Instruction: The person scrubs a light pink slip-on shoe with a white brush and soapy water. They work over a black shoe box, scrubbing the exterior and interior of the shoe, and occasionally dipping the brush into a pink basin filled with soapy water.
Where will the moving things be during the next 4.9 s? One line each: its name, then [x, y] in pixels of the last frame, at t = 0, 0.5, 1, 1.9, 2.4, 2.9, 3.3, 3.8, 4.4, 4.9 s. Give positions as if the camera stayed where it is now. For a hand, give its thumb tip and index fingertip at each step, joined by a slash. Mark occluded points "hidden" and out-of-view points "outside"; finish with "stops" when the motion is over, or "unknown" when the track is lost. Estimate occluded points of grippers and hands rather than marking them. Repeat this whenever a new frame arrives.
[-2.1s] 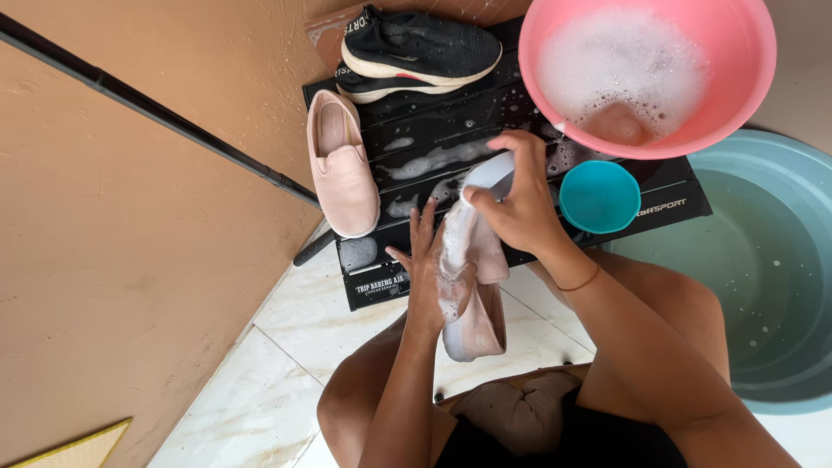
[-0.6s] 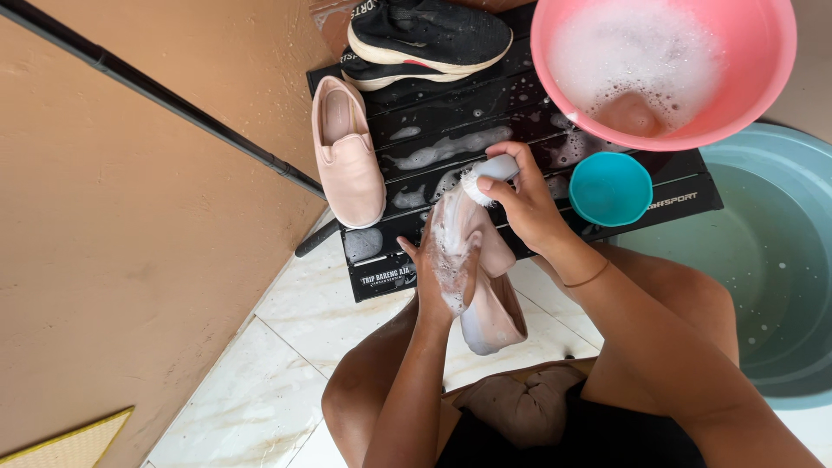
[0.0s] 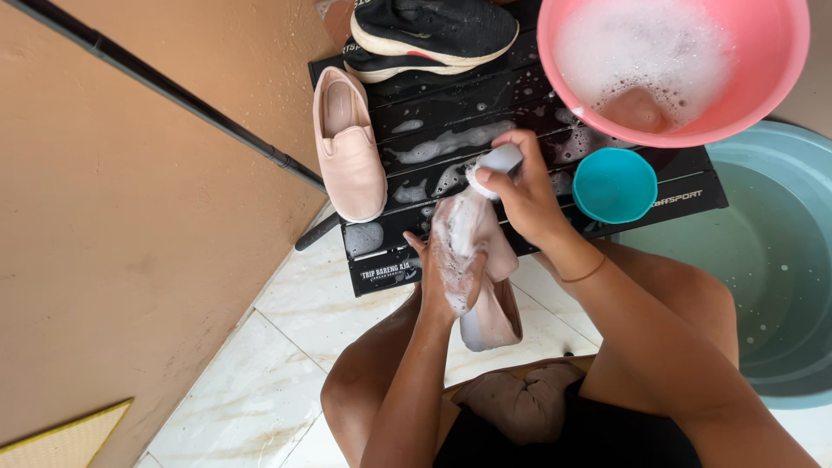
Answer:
light pink slip-on shoe: [482, 266] [483, 296] [485, 289] [490, 314] [489, 294] [484, 279] [491, 311] [489, 305] [489, 275] [487, 262]
white scrub brush: [494, 168] [471, 234] [471, 226] [468, 257] [476, 227] [488, 211] [472, 258] [476, 249] [484, 209] [498, 180]
left hand: [485, 248]/[454, 206] [507, 242]/[431, 195] [489, 270]/[467, 206] [498, 254]/[460, 196] [495, 262]/[461, 198] [499, 260]/[458, 196] [486, 261]/[463, 189] [497, 268]/[463, 206] [498, 257]/[461, 204] [509, 260]/[463, 198]
right hand: [482, 174]/[498, 143] [447, 271]/[456, 221] [464, 265]/[456, 211] [456, 291]/[440, 266] [459, 268]/[457, 220] [467, 243]/[467, 205] [454, 297]/[445, 266] [459, 285]/[451, 249] [464, 241]/[464, 194] [484, 192]/[493, 155]

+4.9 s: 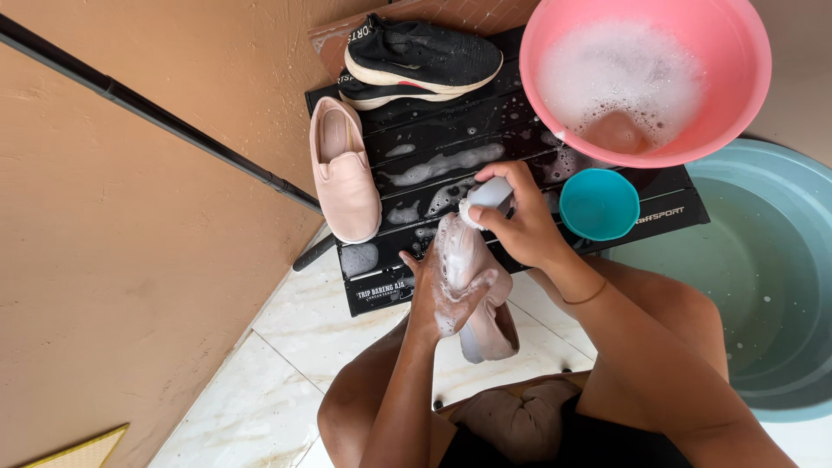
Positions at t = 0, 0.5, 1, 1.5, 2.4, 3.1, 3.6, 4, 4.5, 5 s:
light pink slip-on shoe: [478, 279] [478, 293] [480, 281] [478, 297] [480, 283] [482, 344] [481, 327] [482, 302] [479, 277] [485, 320]
white scrub brush: [486, 200] [482, 224] [485, 208] [482, 238] [489, 212] [462, 289] [479, 261] [485, 240] [492, 204] [470, 265]
left hand: [500, 277]/[454, 218] [489, 282]/[455, 221] [497, 279]/[464, 230] [484, 289]/[468, 232] [493, 280]/[467, 228] [479, 281]/[466, 249] [488, 280]/[466, 225] [490, 282]/[466, 229] [495, 279]/[464, 228] [487, 281]/[462, 223]
right hand: [473, 212]/[481, 176] [462, 258]/[464, 210] [462, 220]/[476, 187] [463, 261]/[466, 222] [466, 225]/[480, 194] [441, 329]/[433, 288] [453, 295]/[461, 256] [467, 262]/[468, 220] [482, 208]/[489, 172] [463, 310]/[454, 256]

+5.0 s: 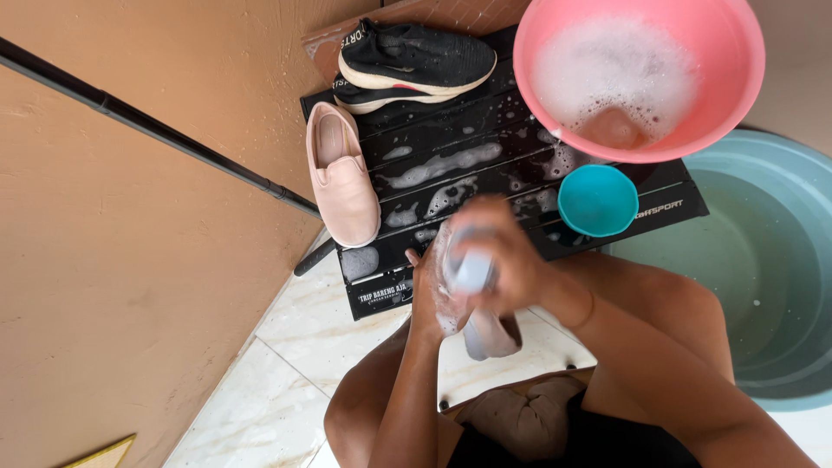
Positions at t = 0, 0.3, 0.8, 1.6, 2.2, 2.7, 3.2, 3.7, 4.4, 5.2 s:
light pink slip-on shoe: [486, 319] [482, 278] [481, 297] [481, 287] [480, 289] [481, 295] [476, 300] [471, 301] [478, 283] [479, 283]
white scrub brush: [469, 264] [487, 211] [472, 228] [474, 216] [472, 218] [475, 233] [481, 247] [487, 258] [493, 224] [492, 225]
left hand: [488, 279]/[461, 222] [484, 270]/[460, 220] [480, 276]/[457, 211] [484, 272]/[453, 214] [487, 272]/[450, 219] [486, 271]/[456, 229] [504, 278]/[466, 238] [484, 289]/[478, 244] [496, 290]/[473, 253] [499, 286]/[472, 242]
right hand: [464, 310]/[453, 256] [468, 225]/[478, 181] [450, 249]/[461, 208] [451, 231]/[465, 196] [449, 233]/[459, 201] [454, 256]/[456, 214] [463, 284]/[461, 220] [473, 304]/[468, 233] [473, 242]/[480, 200] [476, 239]/[480, 199]

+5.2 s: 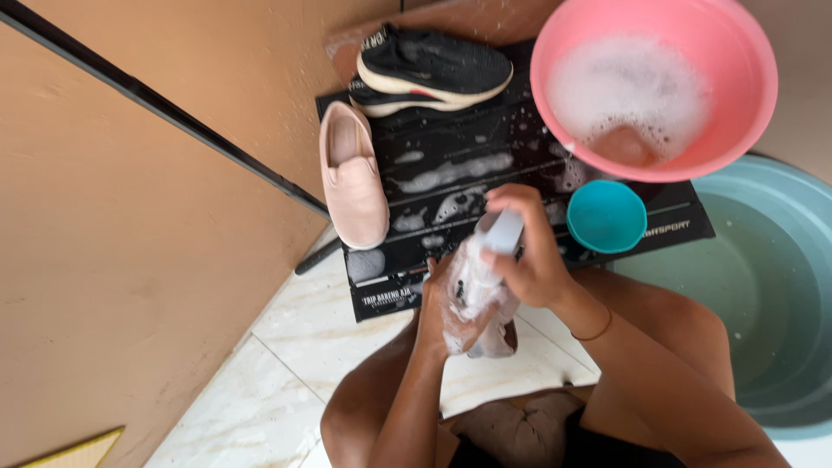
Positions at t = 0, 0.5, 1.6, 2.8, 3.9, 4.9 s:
light pink slip-on shoe: [484, 291] [476, 302] [475, 303] [452, 303] [464, 286] [456, 254]
white scrub brush: [501, 234] [491, 258] [484, 260] [496, 270] [513, 282] [498, 272]
left hand: [503, 295]/[478, 250] [487, 293]/[477, 237] [495, 284]/[483, 244] [487, 303]/[461, 255] [522, 283]/[487, 233] [497, 281]/[465, 216]
right hand: [484, 247]/[490, 208] [475, 293]/[479, 231] [467, 293]/[468, 233] [471, 305]/[484, 235] [493, 337]/[485, 244] [475, 317]/[471, 233]

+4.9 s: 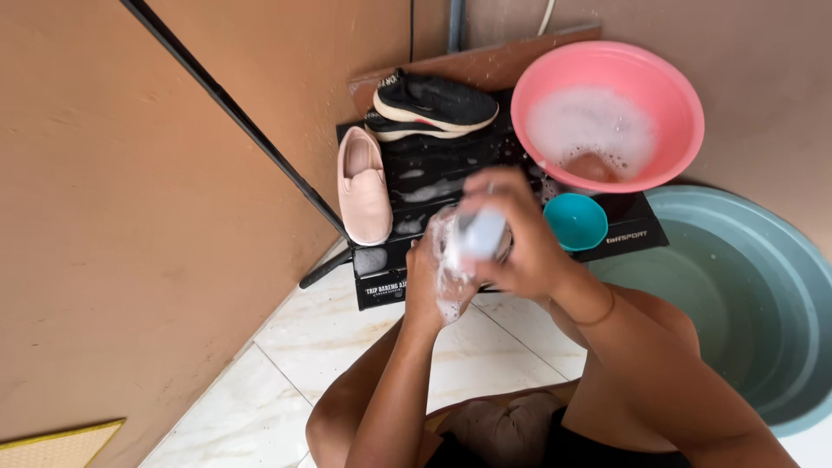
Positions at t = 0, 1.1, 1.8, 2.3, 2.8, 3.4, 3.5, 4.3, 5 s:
light pink slip-on shoe: [451, 243] [430, 264] [436, 241] [471, 223] [483, 207] [454, 273] [458, 275] [446, 279] [437, 282]
white scrub brush: [481, 233] [455, 285] [456, 289] [500, 183] [513, 175] [488, 263] [484, 229] [462, 231] [459, 253]
left hand: [485, 266]/[460, 212] [476, 267]/[453, 221] [484, 260]/[452, 213] [492, 227]/[469, 191] [508, 219]/[485, 180] [489, 274]/[468, 229] [490, 276]/[467, 242] [477, 289]/[448, 239] [475, 288]/[451, 244]
right hand: [462, 266]/[461, 205] [439, 332]/[434, 265] [440, 339]/[434, 286] [489, 192]/[501, 154] [506, 177]/[515, 149] [470, 284]/[475, 222] [468, 247]/[476, 200] [445, 268]/[449, 221] [439, 296]/[442, 236]

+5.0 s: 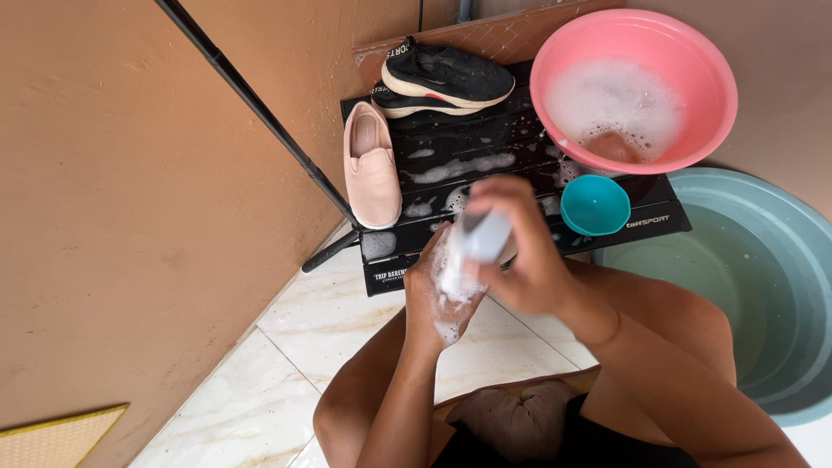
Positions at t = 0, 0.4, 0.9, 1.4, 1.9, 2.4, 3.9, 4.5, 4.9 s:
light pink slip-on shoe: [455, 269] [455, 272] [448, 280] [447, 292] [456, 268] [458, 262] [473, 258] [471, 243] [491, 200]
white scrub brush: [482, 239] [482, 253] [472, 276] [472, 291] [481, 232] [484, 215] [504, 205] [481, 214] [460, 256]
left hand: [496, 276]/[469, 229] [501, 280]/[466, 229] [497, 281]/[465, 227] [487, 276]/[456, 230] [492, 279]/[459, 227] [487, 274]/[452, 224] [500, 266]/[473, 229] [488, 263]/[463, 239] [484, 273]/[457, 241]
right hand: [461, 285]/[463, 220] [467, 293]/[465, 228] [457, 328]/[452, 265] [460, 350]/[447, 280] [464, 258]/[470, 208] [469, 232]/[475, 191] [487, 214]/[500, 177] [462, 227]/[478, 192] [448, 280]/[446, 235]

